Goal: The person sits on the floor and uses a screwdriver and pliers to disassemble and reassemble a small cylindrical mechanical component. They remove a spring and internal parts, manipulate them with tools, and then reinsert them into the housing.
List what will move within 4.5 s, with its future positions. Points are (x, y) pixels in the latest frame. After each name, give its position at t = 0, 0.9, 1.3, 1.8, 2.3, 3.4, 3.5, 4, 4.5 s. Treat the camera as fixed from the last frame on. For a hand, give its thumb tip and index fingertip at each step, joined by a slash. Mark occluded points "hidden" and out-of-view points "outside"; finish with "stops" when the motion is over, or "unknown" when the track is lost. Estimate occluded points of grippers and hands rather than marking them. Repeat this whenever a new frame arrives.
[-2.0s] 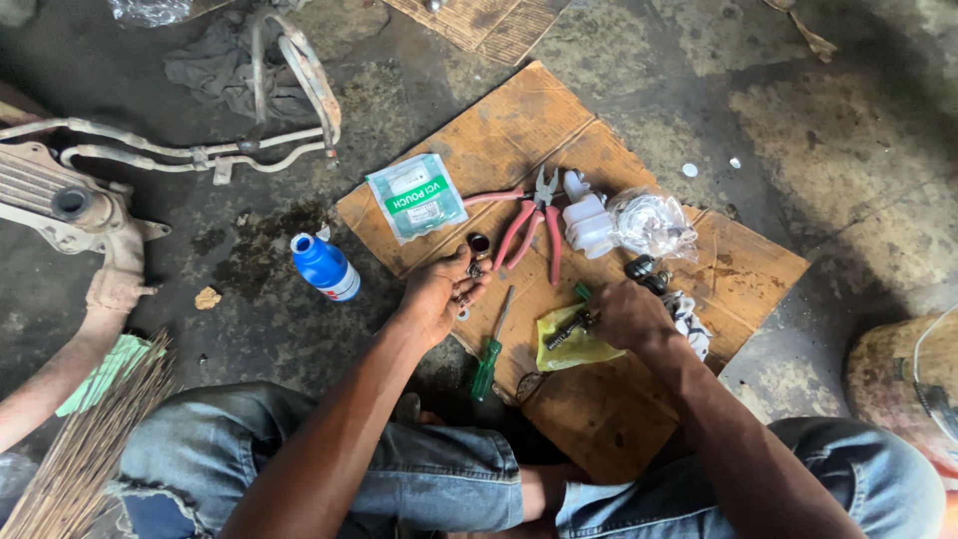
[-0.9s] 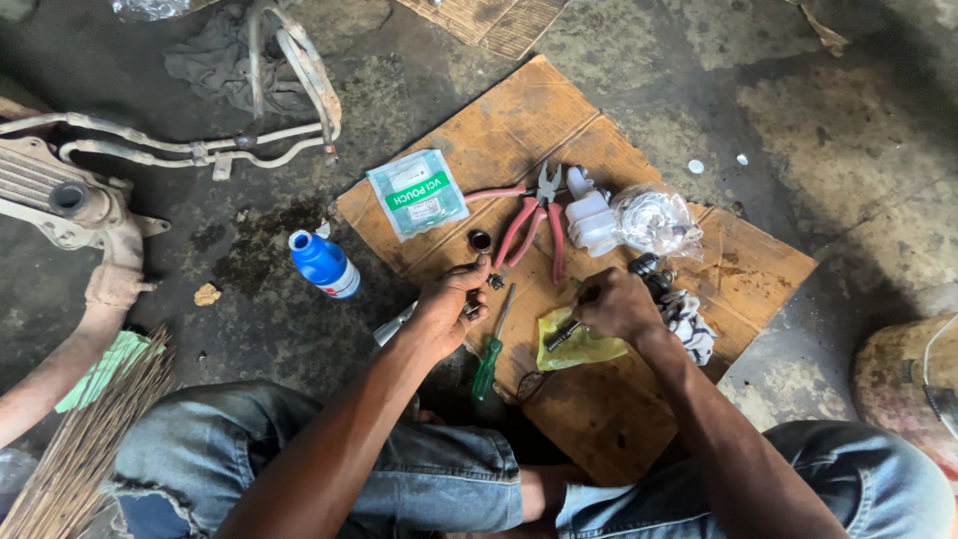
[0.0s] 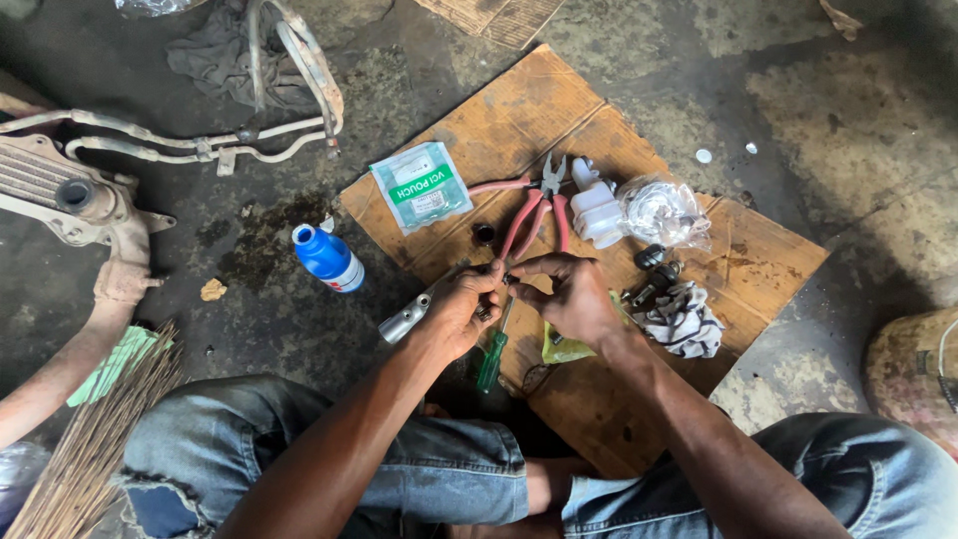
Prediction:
black piston: (485, 307) (469, 291) (477, 296) (478, 298) (482, 299) (486, 305) (485, 305) (478, 284) (463, 254)
metal coil spring: (507, 280) (487, 258) (499, 265) (504, 268) (507, 268) (511, 272) (510, 275) (494, 256) (498, 258)
left hand: (499, 262)/(496, 274) (479, 248)/(469, 260) (489, 253)/(486, 261) (492, 257)/(489, 264) (493, 257)/(490, 265) (505, 264)/(492, 277) (507, 266)/(495, 275) (480, 244)/(483, 255) (471, 245)/(472, 251)
right hand: (517, 293)/(519, 272) (549, 282)/(538, 257) (555, 270)/(543, 247) (548, 272)/(537, 248) (535, 278)/(531, 249) (533, 292)/(518, 270) (526, 291)/(518, 273) (506, 301)/(513, 273) (539, 286)/(525, 268)

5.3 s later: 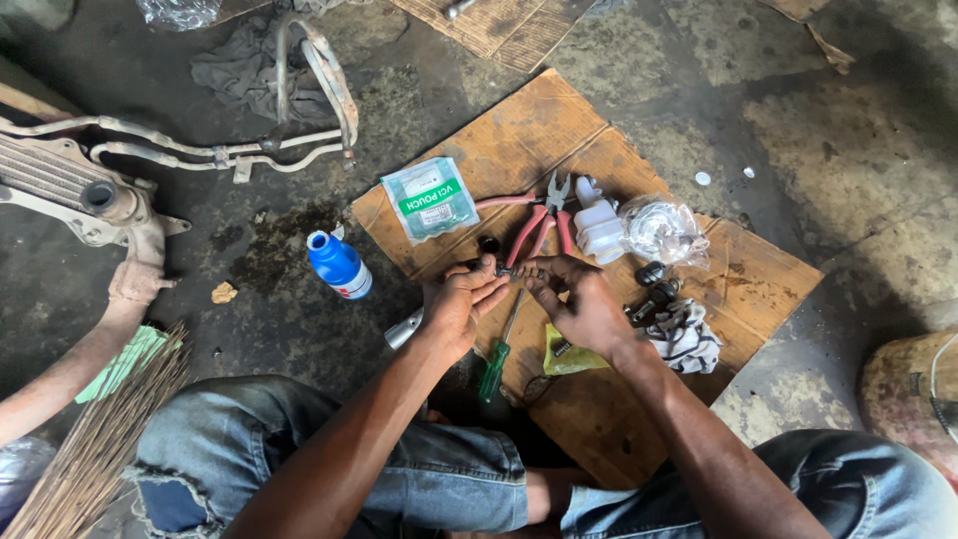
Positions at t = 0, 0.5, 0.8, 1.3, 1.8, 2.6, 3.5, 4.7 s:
black piston: (482, 266) (485, 271) (485, 274) (488, 263) (496, 273) (517, 272) (477, 253) (484, 253)
metal coil spring: (507, 273) (521, 278) (518, 283) (514, 281) (512, 294) (517, 305) (485, 282) (492, 287)
left hand: (491, 262)/(485, 268) (499, 270)/(492, 270) (504, 274)/(498, 267) (499, 265)/(493, 248) (511, 275)/(501, 268) (529, 332)/(517, 249) (494, 303)/(469, 236) (496, 313)/(480, 240)
right hand: (528, 290)/(529, 265) (524, 291)/(530, 276) (522, 290)/(526, 284) (536, 270)/(517, 299) (520, 297)/(515, 274) (524, 294)/(524, 250) (557, 301)/(553, 275) (511, 300)/(481, 272)

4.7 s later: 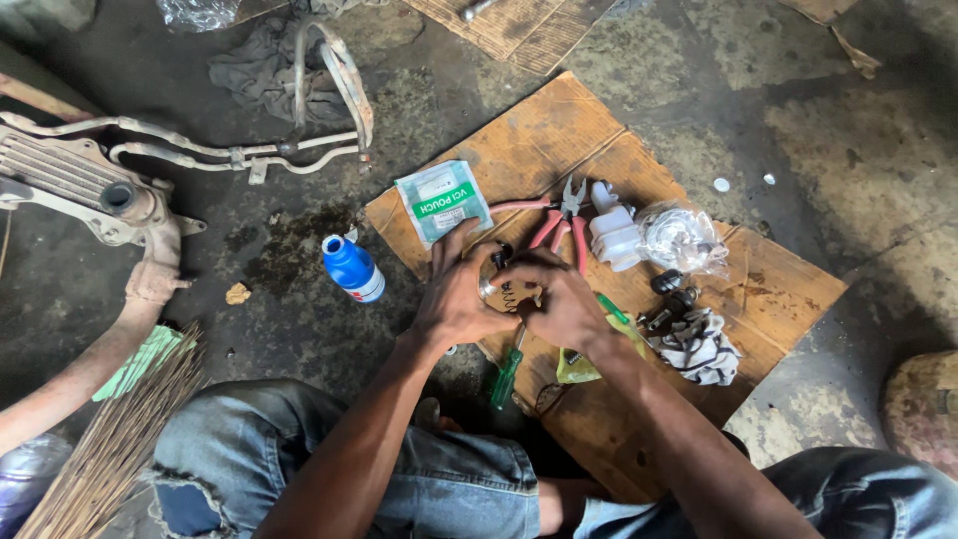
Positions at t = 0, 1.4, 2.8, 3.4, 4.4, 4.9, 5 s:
silver metal cylinder housing: (482, 290) (482, 290) (482, 290) hidden (480, 306) (519, 328) (525, 330)
black piston: (501, 260) (515, 275) (509, 275) (533, 297) (564, 277) (581, 259) (576, 262)
metal coil spring: (509, 295) (521, 300) (515, 306) (528, 331) (549, 307) (558, 281) (553, 283)
left hand: (512, 321)/(497, 247) (526, 320)/(506, 249) (520, 327)/(505, 253) (529, 356)/(535, 277) (496, 332)/(470, 272) (525, 326)/(513, 302) (535, 322)/(522, 291)
right hand: (528, 308)/(499, 280) (547, 295)/(508, 259) (686, 352)/(678, 326) (595, 320)/(595, 270) (564, 302)/(573, 262) (570, 281)/(591, 245) (565, 283)/(588, 246)

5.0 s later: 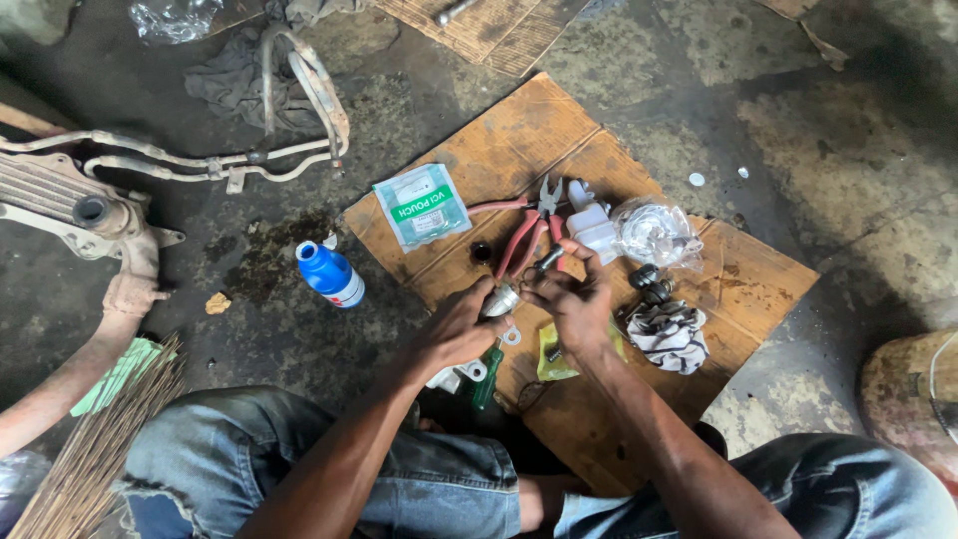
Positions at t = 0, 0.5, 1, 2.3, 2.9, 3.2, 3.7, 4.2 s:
silver metal cylinder housing: (482, 323) (484, 320) (455, 295) (420, 293) (420, 293) (425, 291) (425, 295) (420, 288)
black piston: (551, 259) (540, 272) (510, 281) (492, 299) (499, 298) (505, 300) (506, 303) (490, 291)
left hand: (512, 319)/(500, 289) (511, 324)/(489, 302) (474, 310)/(474, 289) (434, 315)/(458, 282) (437, 314)/(457, 287) (429, 330)/(466, 287) (433, 330)/(455, 300) (476, 311)/(449, 304)
right hand: (541, 280)/(563, 244) (530, 296)/(553, 262) (523, 294)/(527, 277) (504, 299)/(498, 304) (518, 313)/(505, 301) (512, 307)/(507, 303) (514, 310)/(512, 308) (499, 297)/(498, 290)

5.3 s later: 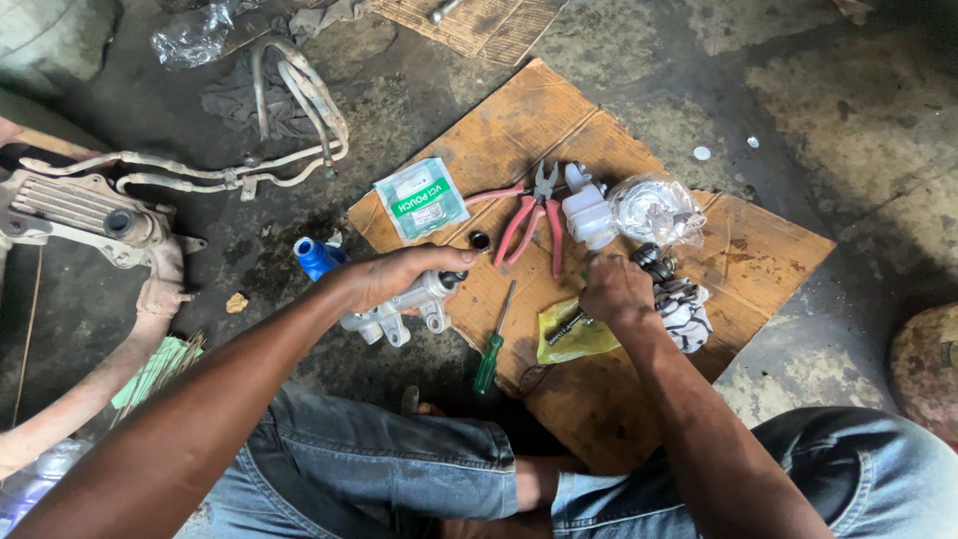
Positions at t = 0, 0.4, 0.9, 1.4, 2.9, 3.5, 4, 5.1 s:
silver metal cylinder housing: (404, 304) (420, 305) (445, 300) (452, 299) (457, 301) (453, 292) (452, 287) (457, 284)
black piston: (454, 277) (441, 278) (451, 280) (457, 279) hidden (461, 293) (467, 295) (477, 291)
small green-handled screwdriver: (572, 260) (567, 250) (495, 232) (491, 236) (493, 230) (488, 249) (502, 249) (503, 248)
left hand: (466, 261)/(467, 256) (449, 254)/(448, 296) (449, 258)/(467, 290) (459, 255)/(475, 279) (463, 274)/(468, 286) (470, 312)/(460, 291) (482, 310)/(456, 275) (495, 318)/(470, 268)
right hand: (597, 278)/(595, 276) (565, 243)/(555, 233) (507, 227)/(507, 215) (489, 254)/(492, 236) (500, 244)/(503, 232) (491, 272)/(493, 255) (504, 262)/(513, 255) (502, 263)/(507, 259)

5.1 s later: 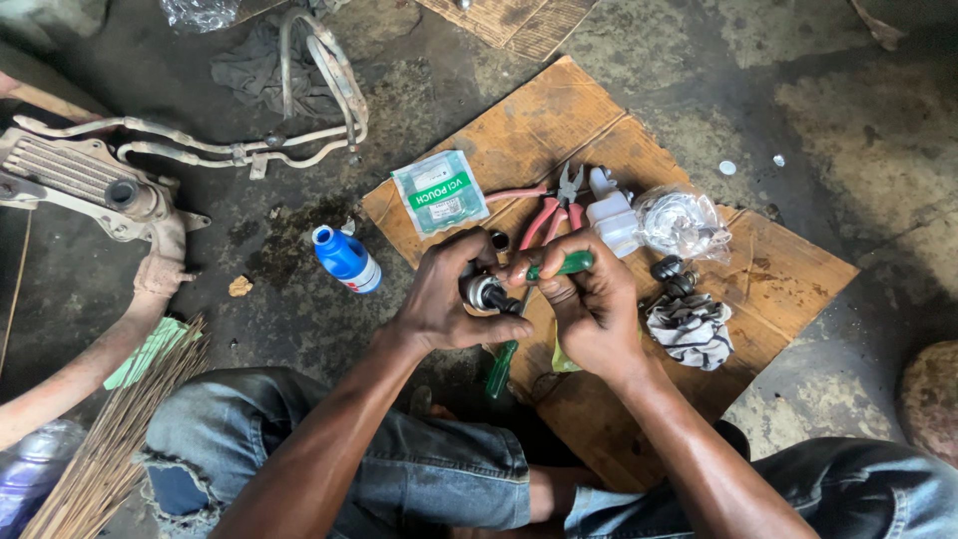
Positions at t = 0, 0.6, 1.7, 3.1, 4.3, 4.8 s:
silver metal cylinder housing: (482, 292) (480, 287) (488, 292) (477, 274) (468, 297) (448, 284)
black piston: (503, 301) (503, 297) (504, 296) (530, 264) (541, 273) (530, 282)
small green-handled screwdriver: (555, 266) (552, 269) (580, 230) (582, 249) (580, 260) (567, 268)
left hand: (523, 332)/(496, 274) (521, 324)/(492, 271) (521, 317)/(495, 286) (518, 285)/(514, 260) (515, 292)/(487, 289) (492, 273)/(471, 270)
right hand: (535, 274)/(543, 270) (536, 275)/(541, 273) (561, 244)/(558, 238) (551, 268)/(541, 253) (552, 278)/(538, 264) (543, 291)/(531, 276)

